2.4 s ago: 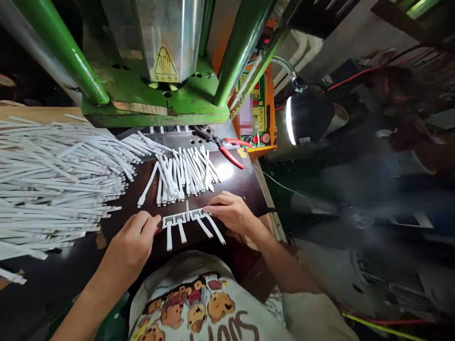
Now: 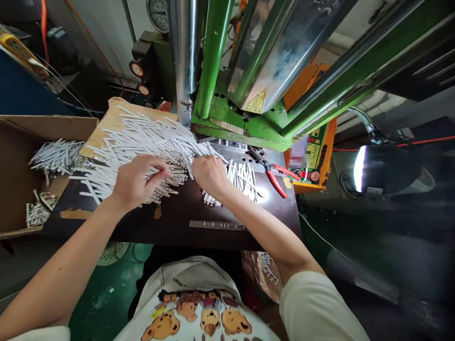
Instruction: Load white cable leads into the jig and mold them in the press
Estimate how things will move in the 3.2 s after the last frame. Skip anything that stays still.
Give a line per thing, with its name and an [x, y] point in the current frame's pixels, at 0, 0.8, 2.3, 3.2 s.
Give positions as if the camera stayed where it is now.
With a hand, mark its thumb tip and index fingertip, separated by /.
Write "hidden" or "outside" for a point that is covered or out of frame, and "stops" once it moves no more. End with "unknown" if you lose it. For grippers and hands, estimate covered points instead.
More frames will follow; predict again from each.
flat metal jig bar: [217, 225] [227, 225] [218, 223] [221, 224]
left hand: [168, 171]/[165, 172] [218, 229]/[222, 228] [177, 179]/[179, 181] [202, 227]/[209, 225]
right hand: [197, 166]/[196, 173] [236, 231]/[232, 229] [205, 184]/[202, 181] [238, 230]/[234, 229]

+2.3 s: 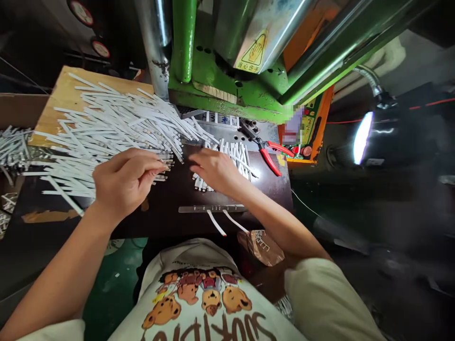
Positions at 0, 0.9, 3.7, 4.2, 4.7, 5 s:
flat metal jig bar: [213, 208] [216, 209] [222, 151] hidden hidden hidden
set of four white cable leads: hidden [222, 225] [219, 163] [218, 109] [222, 112] [221, 110]
left hand: [160, 165]/[163, 167] [196, 215]/[203, 212] [186, 150]/[191, 146] unknown
right hand: [196, 168]/[192, 165] [234, 214]/[230, 212] [252, 166]/[248, 150] [238, 100]/[242, 92] [245, 107]/[236, 100] [241, 103]/[229, 99]

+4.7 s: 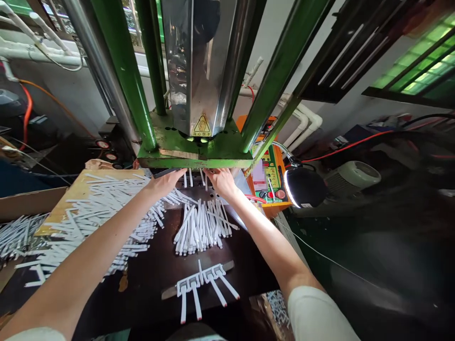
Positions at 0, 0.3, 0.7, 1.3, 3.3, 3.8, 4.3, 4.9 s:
left hand: [173, 177]/[184, 168] [177, 174]/[185, 169] [178, 175]/[187, 167] [157, 324]/[157, 282] [133, 302]/[150, 280] outside outside outside
right hand: [211, 173]/[205, 169] [207, 171]/[200, 169] [200, 173]/[189, 168] [253, 289]/[247, 266] unknown

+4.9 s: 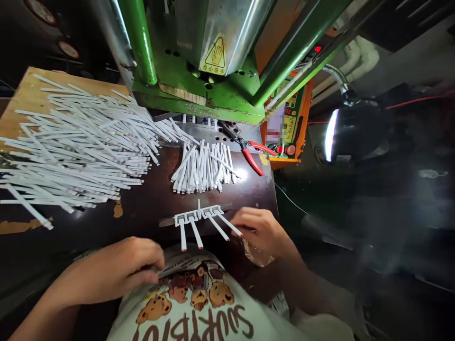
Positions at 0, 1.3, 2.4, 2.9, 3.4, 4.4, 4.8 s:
left hand: [152, 263]/[153, 269] [167, 221]/[171, 213] [170, 183]/[172, 178] [127, 177]/[132, 176] [155, 209]/[163, 204] [188, 224]/[195, 219] [139, 191]/[148, 184]
right hand: [230, 235]/[226, 232] [306, 234]/[304, 228] [228, 162]/[226, 163] [152, 161]/[151, 162] [218, 208]/[211, 208] [209, 222]/[203, 222] [179, 176]/[173, 175]

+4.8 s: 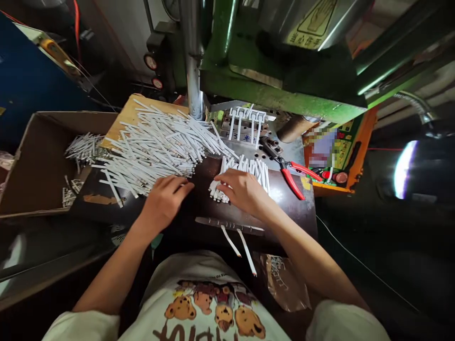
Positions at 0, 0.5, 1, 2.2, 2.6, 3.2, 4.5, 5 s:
flat metal jig bar: [249, 114] [249, 114] [249, 114] [249, 116] [267, 156] [303, 240] [223, 220] [223, 220]
white plastic molding runner: [250, 112] [250, 112] [250, 112] [249, 116] [269, 156] [311, 241] [224, 217] [224, 217]
set of four white cable leads: [246, 130] [246, 130] [246, 130] [242, 132] [265, 166] [330, 264] [233, 234] [233, 234]
set of four white cable leads: [238, 246] [238, 246] [238, 246] [238, 246] [238, 246] [237, 241] [245, 128] [246, 128]
left hand: [187, 191]/[194, 186] [172, 158]/[178, 162] [191, 205]/[196, 196] unknown
right hand: [220, 185]/[214, 182] [189, 156]/[189, 157] [250, 221]/[249, 223] [274, 120]/[268, 119] unknown

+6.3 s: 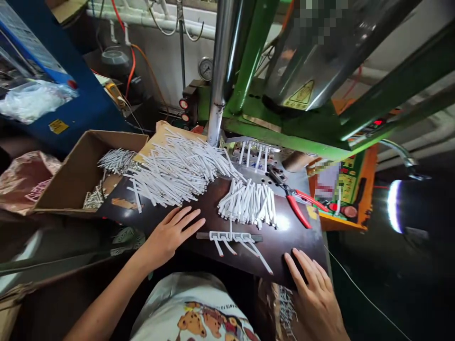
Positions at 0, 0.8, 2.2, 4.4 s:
left hand: [178, 234]/[204, 220] [182, 230]/[198, 222] [202, 233]/[207, 228] unknown
right hand: [298, 278]/[286, 256] [291, 278]/[287, 255] [252, 244]/[247, 235] unknown

